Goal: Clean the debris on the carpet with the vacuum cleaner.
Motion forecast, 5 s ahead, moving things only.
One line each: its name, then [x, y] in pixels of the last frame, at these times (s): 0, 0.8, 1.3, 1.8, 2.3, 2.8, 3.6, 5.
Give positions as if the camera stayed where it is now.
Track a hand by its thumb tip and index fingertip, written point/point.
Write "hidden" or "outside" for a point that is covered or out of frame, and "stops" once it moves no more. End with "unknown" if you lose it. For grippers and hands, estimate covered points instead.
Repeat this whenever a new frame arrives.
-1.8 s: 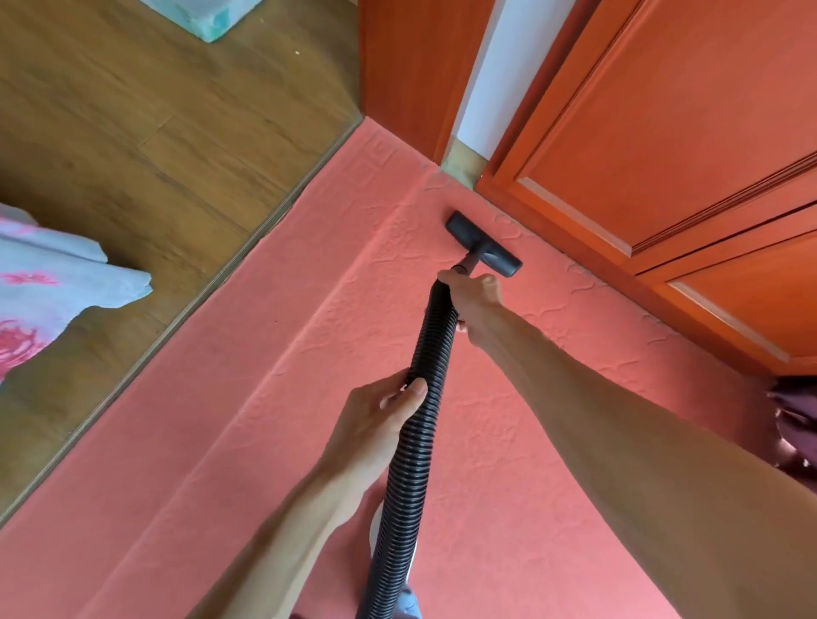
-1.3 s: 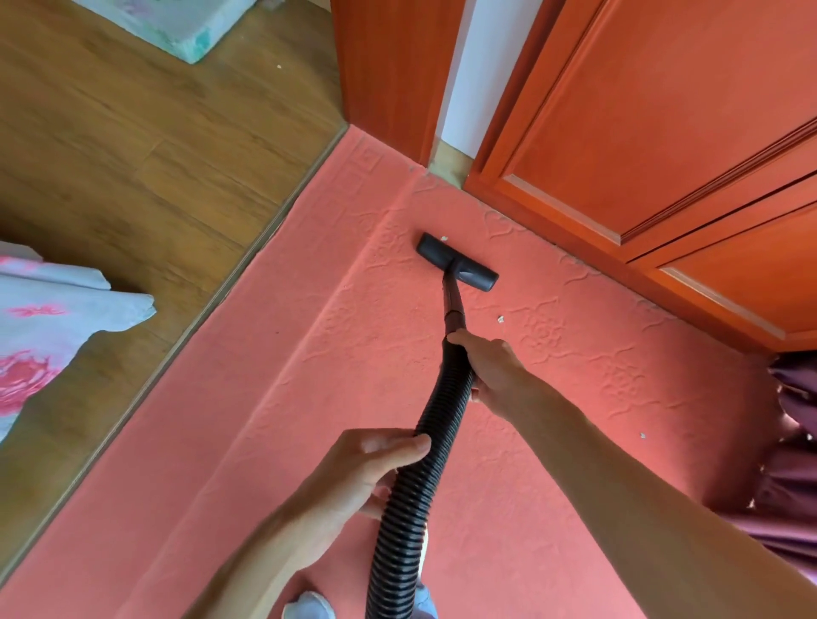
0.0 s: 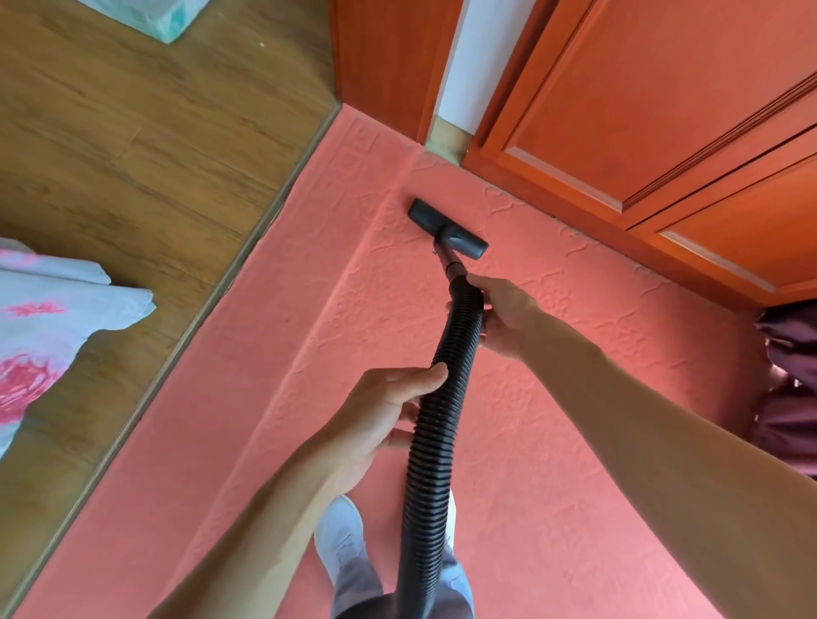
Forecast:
black vacuum hose with wand and floor nozzle: [465, 319] [527, 423] [532, 372] [515, 394] [585, 447] [614, 453] [682, 494] [816, 546]
left hand: [449, 369]/[459, 393] [489, 498]/[495, 522] [516, 408]/[524, 414] [505, 429]/[508, 449] [546, 550]/[545, 497] [616, 514]/[611, 496] [674, 576]/[670, 538] [782, 578]/[778, 556]
right hand: [464, 281]/[457, 296] [523, 377]/[506, 388] [538, 330]/[515, 344] [521, 352]/[499, 363] [583, 406]/[554, 412] [619, 418]/[585, 422] [685, 446]/[645, 433] [791, 516]/[752, 497]

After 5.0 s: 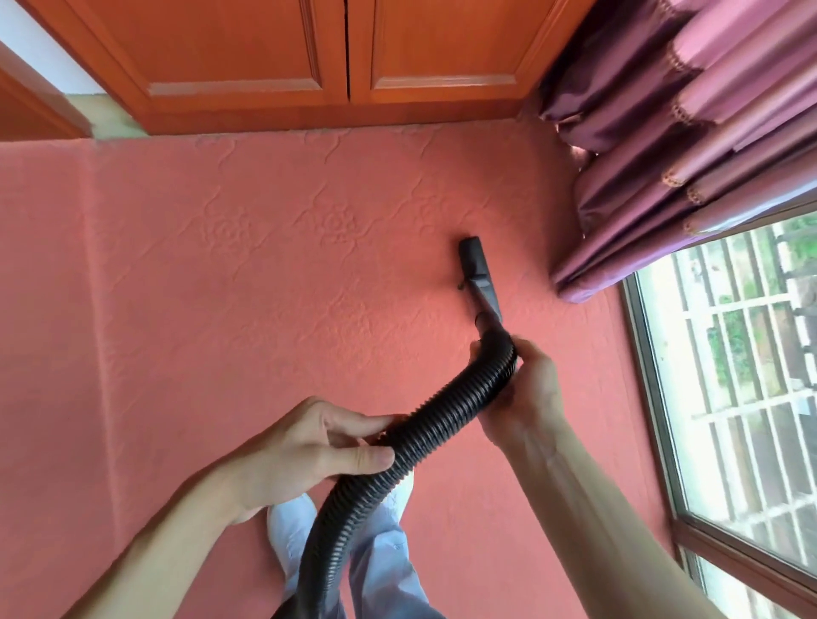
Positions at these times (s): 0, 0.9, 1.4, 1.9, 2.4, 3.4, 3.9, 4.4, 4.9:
black vacuum hose with wand and floor nozzle: [490, 370] [450, 335] [422, 297] [539, 206] [499, 237] [459, 276] [431, 276] [439, 369] [405, 337]
left hand: [398, 460]/[421, 423] [401, 432]/[414, 421] [364, 355]/[383, 363] [521, 238]/[533, 239] [500, 295]/[514, 306] [506, 323]/[513, 315] [485, 349]/[474, 328] [508, 476]/[491, 442] [473, 405]/[466, 385]
right hand: [493, 340]/[475, 336] [463, 302]/[458, 311] [434, 262]/[437, 277] [539, 181]/[538, 194] [484, 213]/[497, 235] [411, 251]/[423, 251] [388, 252]/[404, 256] [405, 333]/[419, 360] [363, 306]/[377, 315]

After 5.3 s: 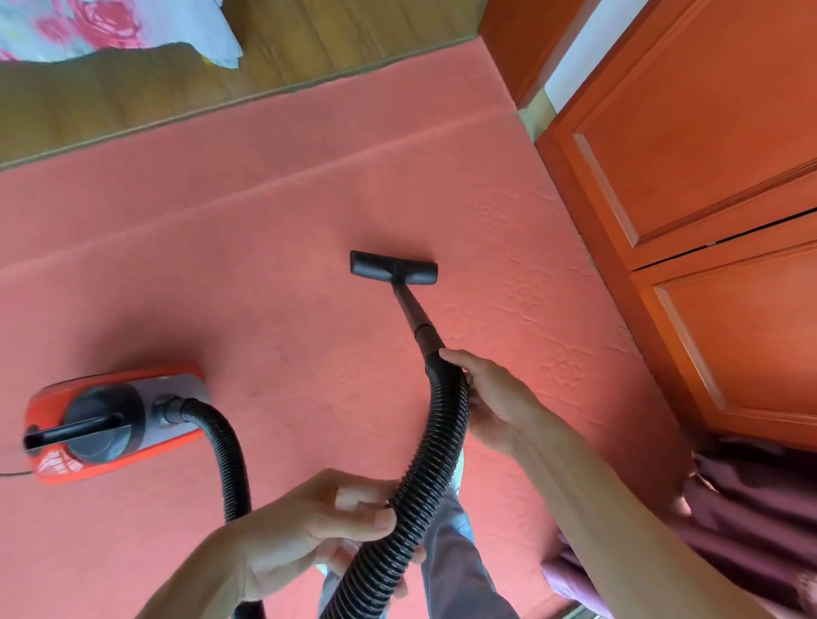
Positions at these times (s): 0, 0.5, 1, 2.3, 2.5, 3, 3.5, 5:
black vacuum hose with wand and floor nozzle: [448, 396] [391, 331] [354, 374] [157, 476] outside hidden hidden hidden
right hand: [435, 357]/[427, 368] [374, 293]/[382, 303] [344, 333]/[348, 347] [141, 369]/[188, 400] outside unknown

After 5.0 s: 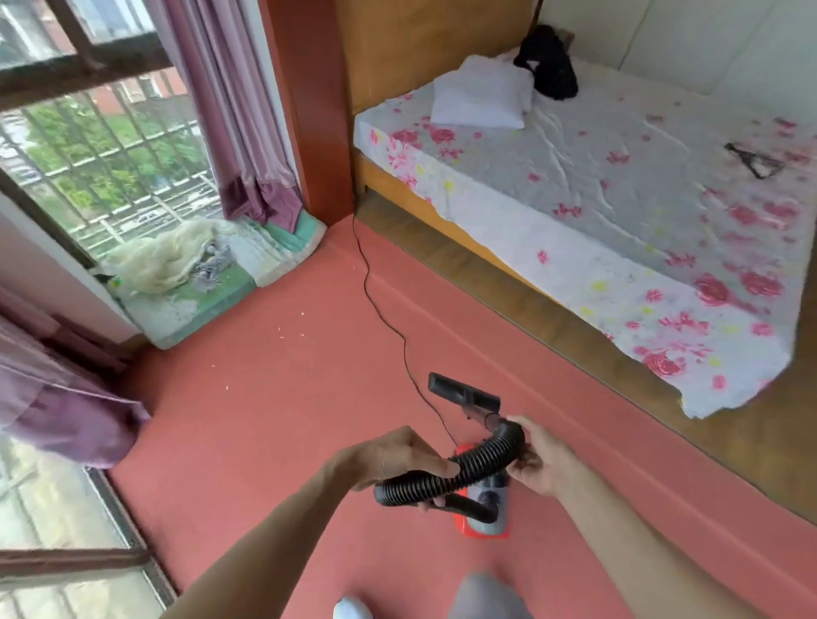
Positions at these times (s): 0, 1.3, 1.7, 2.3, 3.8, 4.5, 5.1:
black vacuum hose with wand and floor nozzle: [503, 445] [427, 450] [313, 403] [216, 328] [255, 297] [250, 338] [251, 328]
red and gray vacuum cleaner canister: [484, 498] [484, 498] [484, 498] [484, 498] [368, 390] [372, 414] [362, 409]
left hand: [458, 472]/[442, 492] [410, 381]/[404, 382] [333, 349]/[336, 345] [254, 295]/[254, 293] [275, 288]/[291, 288] [264, 325]/[276, 321] [260, 316]/[274, 316]
right hand: [500, 418]/[501, 438] [440, 483]/[426, 473] [309, 443]/[299, 417] [213, 351]/[220, 344] [247, 310]/[250, 306] [236, 350]/[244, 348] [242, 339]/[249, 341]

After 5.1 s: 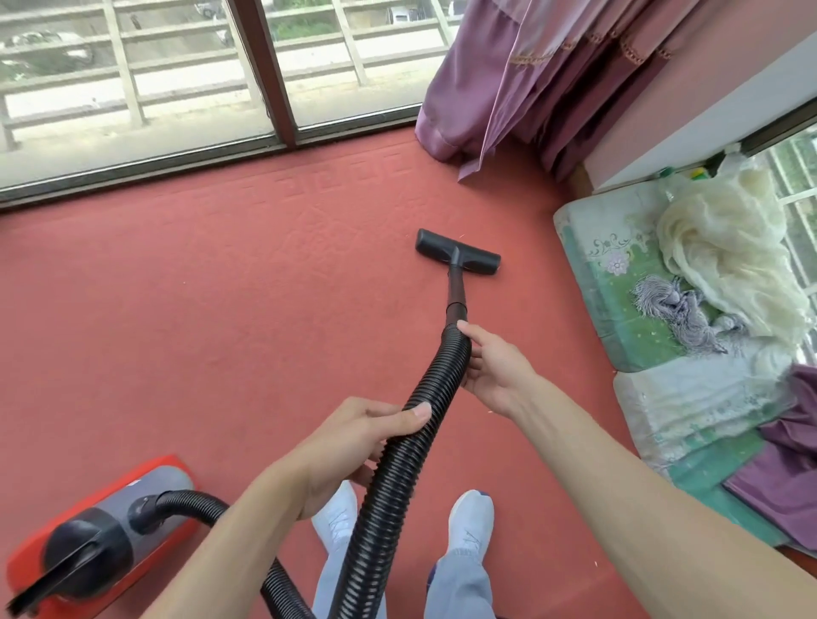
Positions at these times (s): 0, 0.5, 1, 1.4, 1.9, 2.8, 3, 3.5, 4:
black vacuum hose with wand and floor nozzle: [451, 359] [452, 354] [455, 318] [460, 341] [509, 361] [501, 345] [505, 348] [451, 421] [473, 389]
red and gray vacuum cleaner canister: [97, 548] [97, 548] [97, 548] [97, 548] [97, 548] [97, 548] [97, 548] [97, 548] [64, 588]
left hand: [439, 407]/[428, 446] [439, 402]/[431, 442] [432, 366]/[432, 393] [433, 362]/[409, 405] [503, 422]/[487, 451] [496, 390]/[491, 413] [499, 398]/[495, 417] [400, 480]/[391, 512] [442, 449]/[437, 477]
right hand: [453, 327]/[448, 338] [453, 322]/[449, 336] [463, 283]/[462, 297] [476, 320]/[476, 333] [510, 327]/[496, 349] [510, 310]/[493, 326] [512, 307]/[494, 320] [462, 382]/[444, 393] [481, 343]/[467, 356]

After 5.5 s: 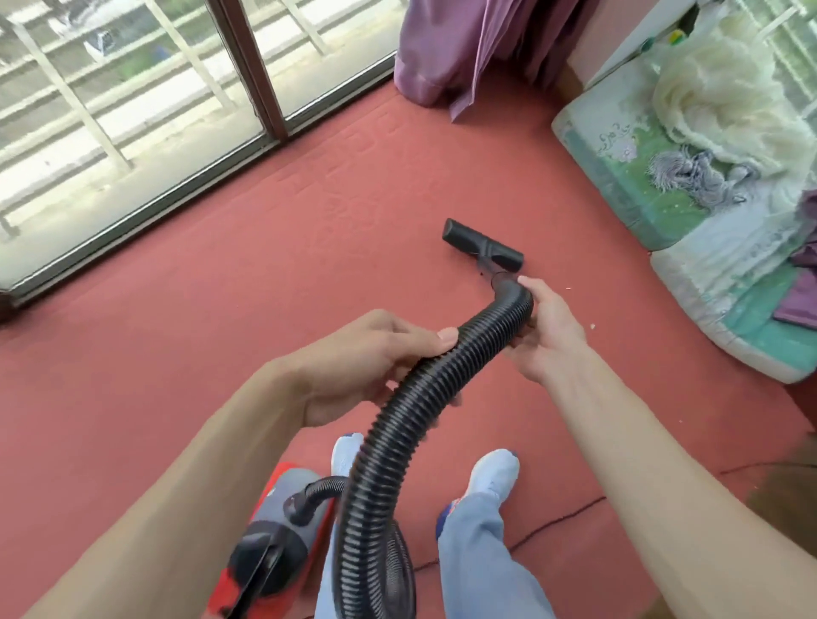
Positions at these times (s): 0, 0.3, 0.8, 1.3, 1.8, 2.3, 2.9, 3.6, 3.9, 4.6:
black vacuum hose with wand and floor nozzle: [506, 314] [539, 387] [606, 385] [616, 380] [678, 409] [693, 412] [699, 395] [721, 450] [776, 467] [776, 456]
red and gray vacuum cleaner canister: [271, 549] [372, 558] stops
left hand: [461, 337]/[461, 385] [484, 400]/[466, 444] [600, 406]/[589, 443] [617, 403]/[603, 433] [660, 428]/[650, 432] [698, 454]/[690, 460] [694, 423]/[691, 428] [730, 478]/[727, 479] [779, 502]/[767, 488] [765, 454]/[761, 446]
right hand: [508, 278]/[504, 294] [541, 366]/[532, 383] [604, 350]/[590, 362] [608, 347]/[592, 363] [664, 382]/[640, 393] [687, 375]/[657, 385] [697, 365]/[665, 368] [724, 422]/[688, 423] [769, 442]/[733, 436] [769, 442]/[739, 434]

